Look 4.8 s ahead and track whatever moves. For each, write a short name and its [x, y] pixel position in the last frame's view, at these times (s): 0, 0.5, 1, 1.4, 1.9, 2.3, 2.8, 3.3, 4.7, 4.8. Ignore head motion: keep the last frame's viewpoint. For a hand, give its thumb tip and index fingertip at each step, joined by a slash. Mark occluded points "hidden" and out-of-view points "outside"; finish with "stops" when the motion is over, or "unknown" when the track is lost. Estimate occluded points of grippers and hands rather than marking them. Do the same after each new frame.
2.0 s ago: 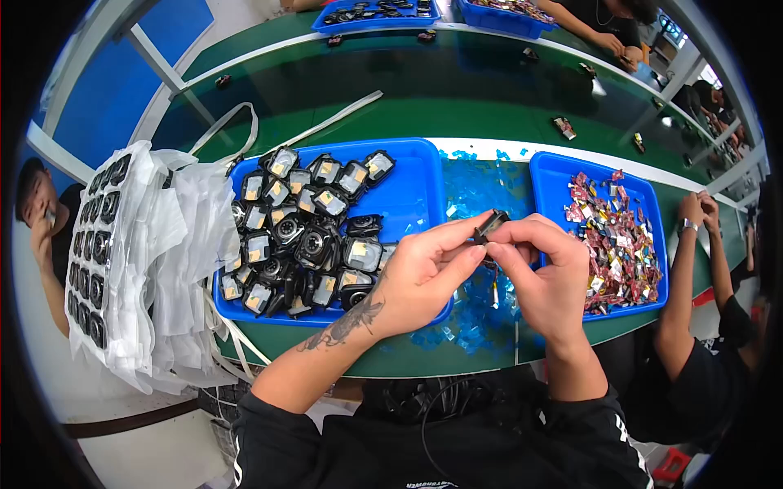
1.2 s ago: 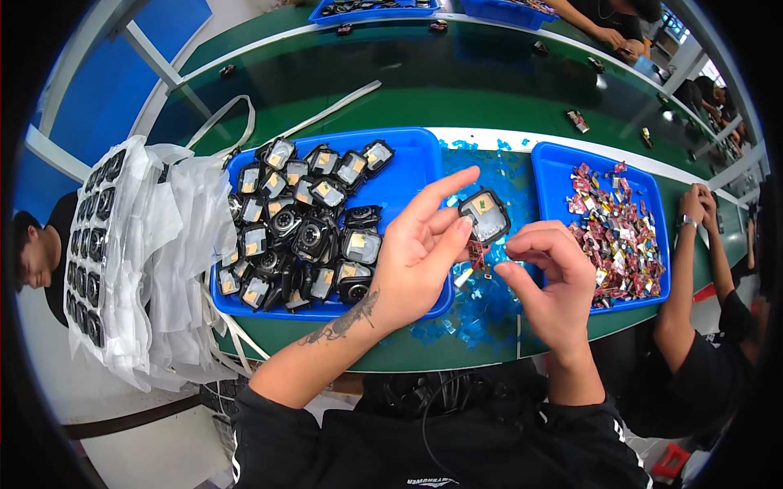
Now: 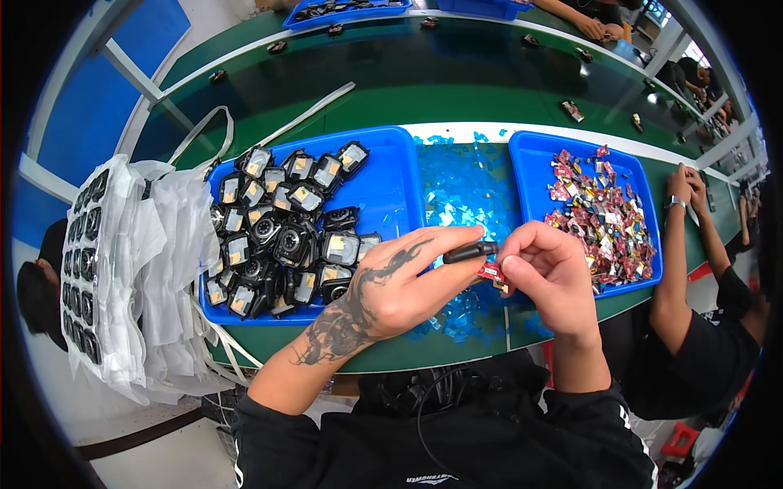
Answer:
black plastic camera housing: [470, 252] [472, 248] [484, 248] [485, 249] [486, 144] [477, 94] hidden hidden hidden hidden
red circuit board with battery: [493, 273] [497, 265] [487, 256] [489, 252] [489, 152] [475, 96] hidden hidden hidden hidden
left hand: [466, 272]/[475, 259] [477, 277]/[479, 263] [476, 270]/[491, 230] [477, 268]/[492, 228] [442, 227]/[424, 170] unknown
right hand: [503, 261]/[501, 259] [500, 266]/[508, 237] [494, 259]/[517, 225] [492, 254]/[512, 213] [483, 160]/[473, 117] [474, 96]/[480, 84] [379, 169]/[354, 152] [400, 187]/[395, 179] unknown

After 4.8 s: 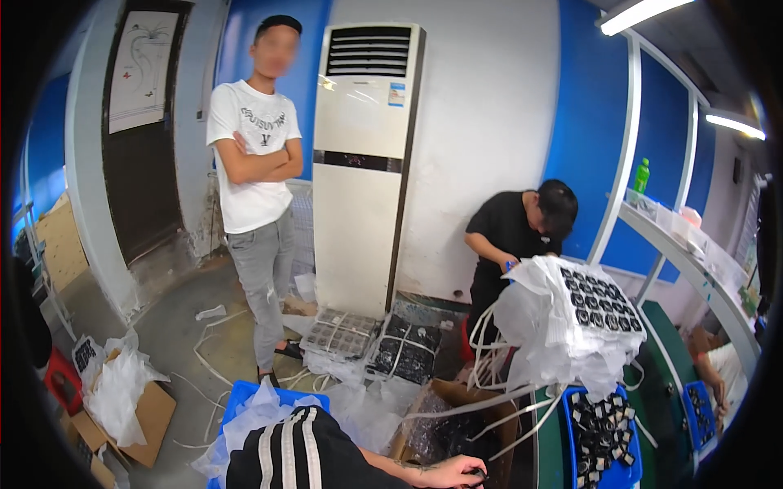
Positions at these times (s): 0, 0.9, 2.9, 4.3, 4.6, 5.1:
black plastic camera housing: [476, 476] [465, 477] [649, 475] outside stops
left hand: [481, 479]/[484, 479] [473, 475]/[475, 477] [655, 473]/[657, 473] outside stops
right hand: [541, 336]/[535, 331] [546, 365]/[542, 363] outside outside outside outside

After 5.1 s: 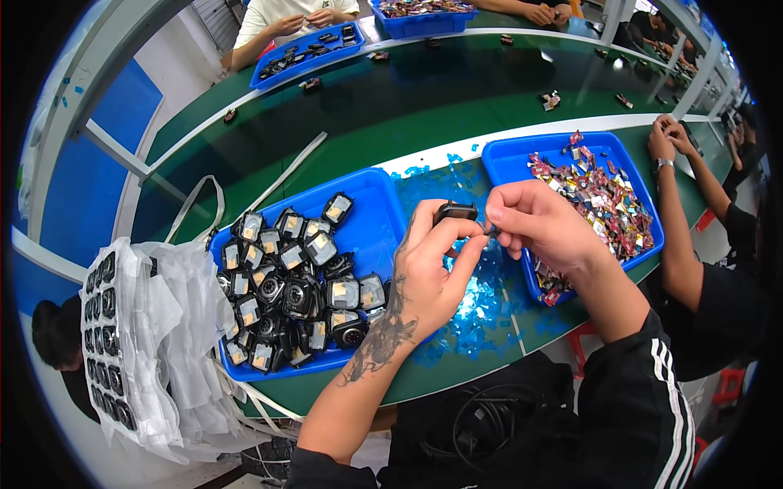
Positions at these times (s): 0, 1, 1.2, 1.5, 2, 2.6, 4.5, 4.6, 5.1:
black plastic camera housing: [455, 214] [434, 207] [433, 229] [435, 240] [440, 222] [474, 221] [491, 228] [481, 225] [473, 226]
red circuit board with battery: [491, 232] [481, 240] [479, 236] [473, 240] [507, 246] [478, 250] [482, 269] [473, 265] [476, 259]
left hand: [480, 243]/[477, 230] [436, 213]/[423, 178] [460, 219]/[462, 208] [465, 230]/[465, 231] [446, 226]/[436, 187] [475, 241]/[469, 206] [469, 237]/[476, 200] [460, 232]/[471, 196] [456, 231]/[452, 203]
right hand: [488, 211]/[489, 230] [488, 205]/[483, 199] [487, 209]/[480, 203] [481, 223]/[473, 215] [512, 227]/[503, 219] [487, 234]/[483, 218] [498, 263]/[508, 233] [479, 283]/[493, 246] [473, 272]/[485, 257]

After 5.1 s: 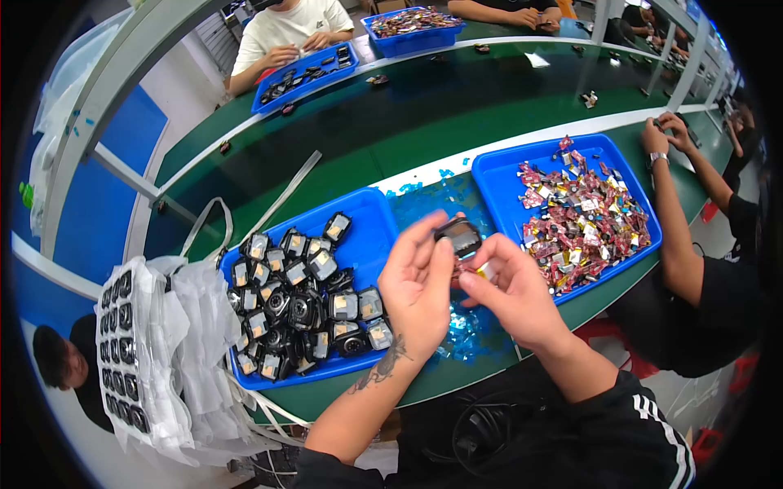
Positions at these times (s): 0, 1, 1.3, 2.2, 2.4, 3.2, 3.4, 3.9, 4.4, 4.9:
black plastic camera housing: [458, 237] [487, 266] [494, 260] [490, 251] [491, 243] [467, 249] [452, 181] [447, 161] [439, 135] [439, 135]
red circuit board with battery: [462, 269] [508, 278] [504, 270] [501, 256] [500, 253] [470, 251] [449, 184] [447, 163] [443, 134] [443, 134]
black plastic camera housing: hidden hidden hidden hidden hidden hidden hidden hidden [379, 217] [430, 244]
left hand: [441, 244]/[437, 217] [485, 279]/[493, 264] [493, 282]/[489, 271] [491, 277]/[490, 234] [492, 274]/[474, 217] [482, 264]/[449, 217] [499, 266]/[471, 233] [535, 346]/[542, 336] [386, 221]/[376, 209] [436, 235]/[427, 220]
right hand: [460, 281]/[473, 266] [515, 264]/[512, 263] [505, 257]/[510, 265] [511, 253]/[516, 226] [512, 251]/[523, 228] [489, 260]/[489, 216] [467, 182]/[455, 147] [359, 175]/[369, 164] [395, 200]/[397, 195] [575, 145]/[576, 135]

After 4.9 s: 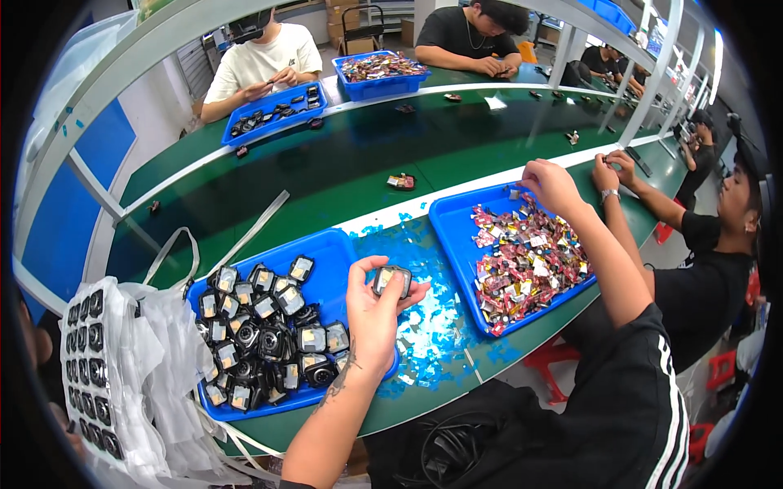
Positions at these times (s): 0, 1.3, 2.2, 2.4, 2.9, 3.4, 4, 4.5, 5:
black plastic camera housing: [391, 281] [400, 285] [385, 272] [403, 271] [422, 266] [443, 275] [431, 279] [436, 287] [439, 288]
red circuit board with battery: [519, 193] [434, 289] [424, 287] [411, 300] [430, 290] [448, 298] [444, 295] [441, 288] [443, 289]
left hand: [397, 274]/[389, 260] [433, 295]/[427, 286] [413, 277]/[393, 237] [417, 280]/[406, 245] [424, 288]/[418, 246] [426, 290]/[427, 253] [428, 300]/[436, 277] [441, 300]/[439, 265] [438, 298]/[435, 262]
right hand: [524, 188]/[525, 178] [434, 275]/[438, 283] [445, 272]/[437, 260] [432, 283]/[423, 272] [433, 277]/[433, 270] [434, 280]/[458, 264] [454, 283]/[453, 279] [449, 289]/[456, 264] [447, 292]/[452, 260]

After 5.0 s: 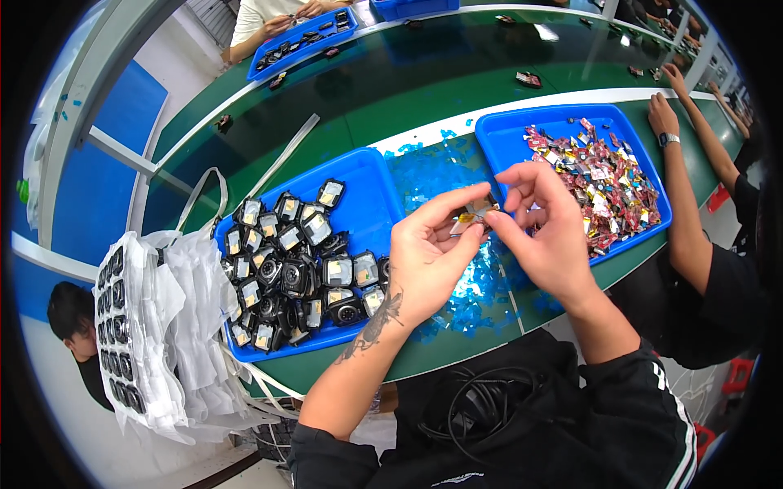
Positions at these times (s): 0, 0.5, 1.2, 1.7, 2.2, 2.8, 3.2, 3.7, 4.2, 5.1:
black plastic camera housing: [475, 215] [424, 115] [440, 85] stops
red circuit board with battery: [480, 216] [424, 121] [443, 86] stops
black plastic camera housing: [330, 193] [330, 193] [318, 198] [371, 177] [422, 203] [406, 192] [428, 200] [424, 203] [361, 189] [439, 184]
red circuit board with battery: hidden hidden hidden hidden hidden [521, 149] [485, 209] [483, 214] [419, 192] [472, 206]
left hand: [481, 229]/[478, 185] [474, 217]/[464, 176] [501, 309]/[539, 284] [377, 183]/[372, 166] [422, 190]/[434, 180] [473, 212]/[464, 185] [486, 226]/[480, 215] [471, 222]/[459, 213] [414, 181]/[412, 183] [450, 203]/[439, 155]
right hand: [492, 221]/[499, 183] [443, 128]/[440, 99] [331, 199]/[328, 183] [381, 174]/[397, 180] [576, 130]/[576, 125] [539, 156]/[540, 139] [489, 200]/[483, 194] [469, 192]/[475, 204] [446, 265]/[449, 250] [486, 196]/[474, 184]

